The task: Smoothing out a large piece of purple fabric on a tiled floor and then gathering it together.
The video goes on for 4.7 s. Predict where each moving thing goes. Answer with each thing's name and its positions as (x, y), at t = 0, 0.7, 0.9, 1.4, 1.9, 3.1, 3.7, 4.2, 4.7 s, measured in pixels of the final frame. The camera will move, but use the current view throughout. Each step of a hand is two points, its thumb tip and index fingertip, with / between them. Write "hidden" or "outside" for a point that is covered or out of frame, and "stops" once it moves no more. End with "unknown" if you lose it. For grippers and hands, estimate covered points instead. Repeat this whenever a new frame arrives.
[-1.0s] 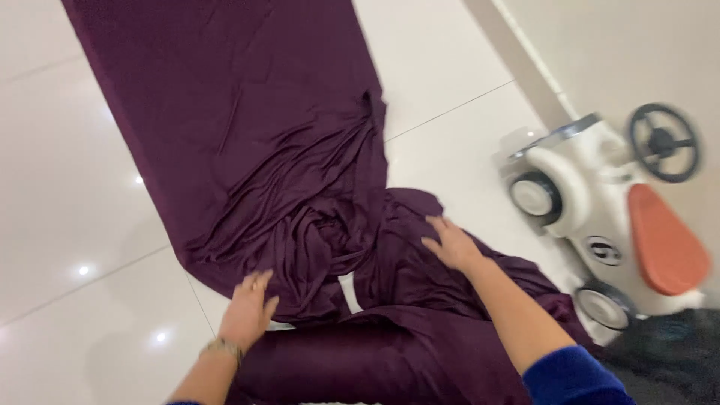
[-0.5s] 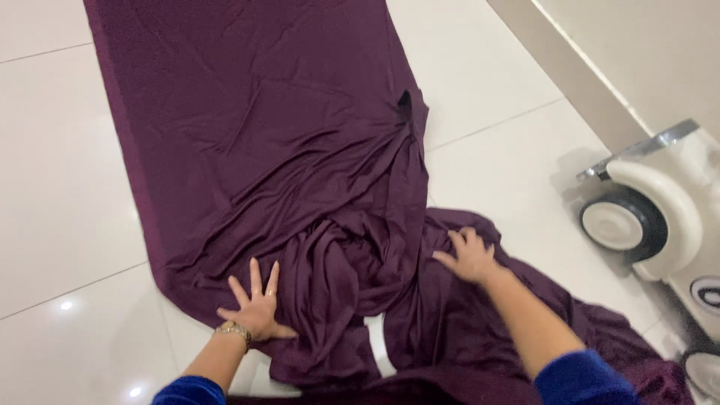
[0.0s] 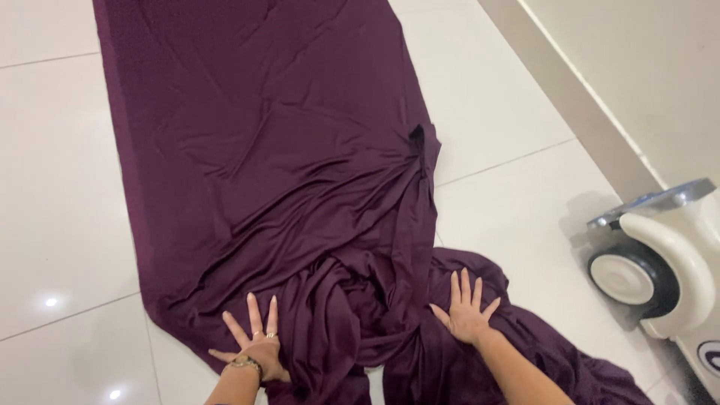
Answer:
large purple fabric: (298, 214) (292, 183) (297, 179) (300, 178) (299, 185) (307, 236) (303, 244) (306, 237) (304, 244)
left hand: (294, 385)/(274, 300) (278, 314)/(274, 291) (280, 316)/(275, 291) (281, 316)/(274, 292) (297, 332)/(275, 296) outside (243, 398)/outside (218, 377)/(225, 364) (257, 368)/(272, 367)
right hand: (430, 305)/(454, 275) (421, 229)/(435, 224) (469, 224)/(468, 228) (534, 220)/(528, 225) (493, 248)/(490, 253) (396, 401)/(403, 399) outside (392, 300)/(396, 309) (431, 290)/(430, 292)

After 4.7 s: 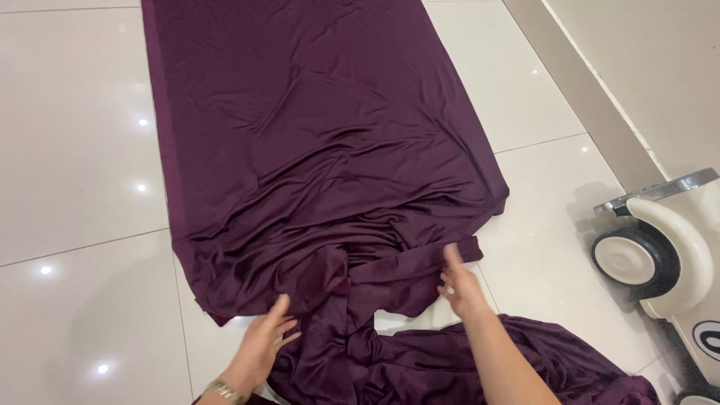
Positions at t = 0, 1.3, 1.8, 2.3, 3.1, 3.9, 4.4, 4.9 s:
large purple fabric: (335, 191) (338, 203) (341, 199) (341, 195) (347, 187) (346, 186) (351, 187) (357, 187)
left hand: (285, 300)/(295, 306) (297, 315)/(315, 323) (303, 358)/(317, 336) (305, 362)/(268, 356) (312, 314)/(324, 293) (313, 350)/(314, 346) (339, 316)/(333, 295) (308, 298)/(302, 285)
right hand: (450, 247)/(445, 256) (515, 259)/(490, 278) (567, 271)/(561, 268) (580, 323)/(608, 318) (520, 228)/(518, 234) (550, 244)/(554, 254) (544, 241)/(524, 233) (530, 241)/(535, 231)

